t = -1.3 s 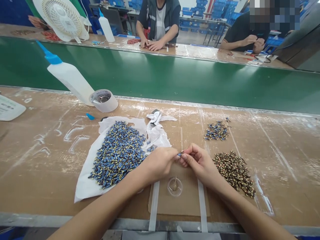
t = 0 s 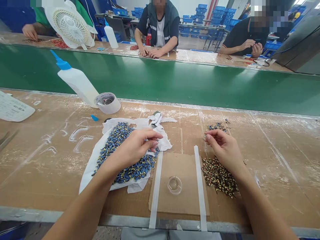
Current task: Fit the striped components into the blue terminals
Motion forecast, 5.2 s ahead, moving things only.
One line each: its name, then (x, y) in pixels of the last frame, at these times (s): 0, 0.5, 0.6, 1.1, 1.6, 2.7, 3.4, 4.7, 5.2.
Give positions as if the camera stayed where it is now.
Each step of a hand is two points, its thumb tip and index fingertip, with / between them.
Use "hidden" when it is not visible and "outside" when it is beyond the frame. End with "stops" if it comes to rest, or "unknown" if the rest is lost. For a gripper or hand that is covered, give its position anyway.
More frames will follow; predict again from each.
thin wooden applicator stick: (174, 182) (174, 182) (174, 182) (174, 182) (174, 182) (174, 182) (175, 180) (188, 156) (186, 155)
blue terminal: (159, 140) (168, 148) (170, 150) (174, 156) (178, 159) (176, 154) (175, 155) (181, 160) (180, 159)
left hand: (156, 141)/(163, 140) (170, 150)/(168, 152) (172, 152)/(168, 154) (175, 156)/(173, 155) (178, 162)/(178, 159) (174, 156)/(176, 156) (173, 156)/(176, 157) (183, 164)/(183, 163) (183, 165)/(182, 165)
right hand: (207, 137)/(206, 136) (196, 146)/(194, 146) (194, 147)/(192, 148) (183, 157)/(181, 155) (180, 155)/(181, 158) (179, 156)/(179, 158) (178, 176)/(177, 176) (196, 153)/(195, 153) (192, 154)/(190, 153)

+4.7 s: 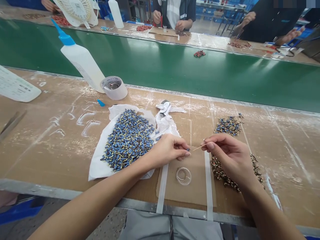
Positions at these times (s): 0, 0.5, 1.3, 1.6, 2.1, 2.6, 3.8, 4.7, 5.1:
thin wooden applicator stick: (199, 147) (196, 146) (195, 148) (194, 149) (194, 172) (183, 173) stops
blue terminal: (190, 151) (189, 150) (188, 152) (189, 152) (188, 152) (187, 147) (186, 141) (189, 143) (189, 144)
brown striped component: hidden hidden hidden hidden hidden hidden (210, 149) (195, 142) (193, 143)
left hand: (192, 155)/(191, 155) (192, 156)/(191, 156) (191, 156)/(191, 157) (190, 156)/(191, 157) (189, 155)/(190, 154) (188, 151)/(188, 150) (187, 144)/(187, 145) (188, 145)/(190, 147) (189, 147)/(189, 148)
right hand: (208, 145)/(207, 145) (203, 146)/(201, 145) (200, 149)/(199, 149) (199, 151)/(198, 151) (202, 169)/(202, 172) (215, 138)/(210, 135) (214, 150)/(213, 153) (197, 144)/(196, 144) (195, 146)/(194, 145)

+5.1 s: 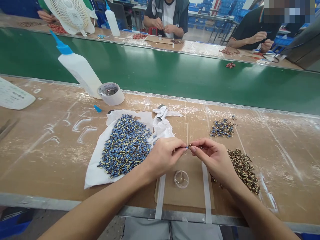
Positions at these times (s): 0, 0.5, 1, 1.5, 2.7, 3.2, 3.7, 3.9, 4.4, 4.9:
blue terminal: (186, 147) (187, 150) (185, 154) (187, 149) (187, 150) (186, 152) (186, 148) (186, 149) (184, 152) (209, 128)
brown striped component: (190, 146) (190, 149) (188, 154) (190, 148) (190, 148) (188, 152) (189, 146) (189, 147) (186, 151) (213, 128)
left hand: (186, 150)/(186, 151) (183, 149)/(184, 153) (181, 153)/(181, 158) (185, 149)/(186, 152) (183, 150)/(183, 156) (178, 154)/(181, 161) (183, 151)/(182, 157) (182, 151)/(181, 158) (177, 155)/(181, 160) (158, 130)/(154, 136)
right hand: (192, 149)/(191, 147) (191, 151)/(192, 152) (189, 155)/(191, 159) (191, 150)/(190, 150) (192, 150)/(193, 154) (187, 152)/(191, 159) (189, 148)/(190, 154) (189, 149)/(190, 155) (187, 154)/(189, 158) (213, 131)/(213, 135)

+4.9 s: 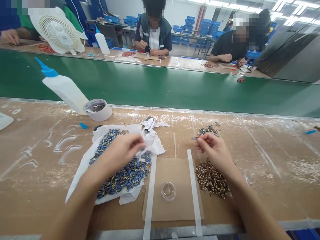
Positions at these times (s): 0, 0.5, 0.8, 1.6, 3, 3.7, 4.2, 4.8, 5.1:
thin wooden applicator stick: (169, 189) (169, 189) (169, 189) (169, 189) (171, 191) (172, 189) (176, 179) (180, 162) (179, 162)
blue terminal: (194, 138) (218, 128) hidden hidden hidden hidden hidden hidden hidden
brown striped component: (197, 137) (219, 127) hidden hidden hidden hidden hidden hidden hidden
blue terminal: hidden hidden (131, 141) (164, 153) (169, 160) (166, 161) (172, 166) (174, 169) (174, 168)
left hand: (145, 144)/(142, 150) (130, 148)/(126, 152) (133, 143)/(131, 145) (162, 155)/(166, 156) (166, 161)/(172, 161) (165, 162)/(168, 163) (172, 168)/(173, 168) (177, 174)/(175, 174) (177, 174)/(175, 174)
right hand: (197, 141)/(198, 144) (218, 130)/(216, 130) (214, 132)/(212, 132) (194, 147)/(191, 147) (171, 189)/(172, 194) (172, 186)/(174, 191) (178, 171)/(178, 175) (185, 160)/(184, 159) (183, 161)/(183, 160)

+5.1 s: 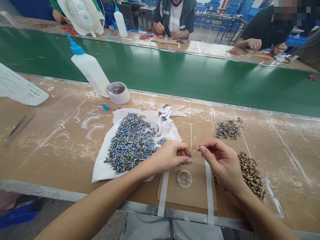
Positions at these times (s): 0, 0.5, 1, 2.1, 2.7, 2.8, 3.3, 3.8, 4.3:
thin wooden applicator stick: (195, 151) (194, 153) (193, 154) (185, 174) stops
blue terminal: (190, 156) (189, 157) (189, 157) (187, 150) stops
left hand: (193, 162)/(190, 162) (193, 163)/(190, 162) (192, 161)/(189, 162) (189, 153)/(186, 154) (188, 153)/(186, 154) (188, 153)/(186, 154) (188, 151)/(185, 152) stops
right hand: (201, 150)/(201, 150) (199, 152)/(198, 152) (199, 154)/(198, 156) (221, 137)/(215, 135) (218, 137)/(215, 139) (223, 139)/(219, 140) (221, 154)/(217, 155) (220, 145)/(215, 143) (215, 146)/(211, 146)

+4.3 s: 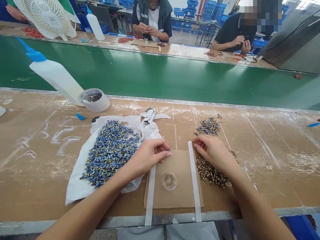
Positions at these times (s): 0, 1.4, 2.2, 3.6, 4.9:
brown striped component: (194, 143) (178, 146) (176, 148) (179, 146) (175, 152)
left hand: (172, 154)/(169, 155) (172, 151)/(174, 152) (171, 152)/(172, 154) (175, 152)/(175, 152) (167, 157)/(167, 163)
right hand: (198, 145)/(195, 146) (180, 148)/(179, 147) (177, 152)/(178, 154) (179, 150)/(182, 153) (175, 154)/(178, 158)

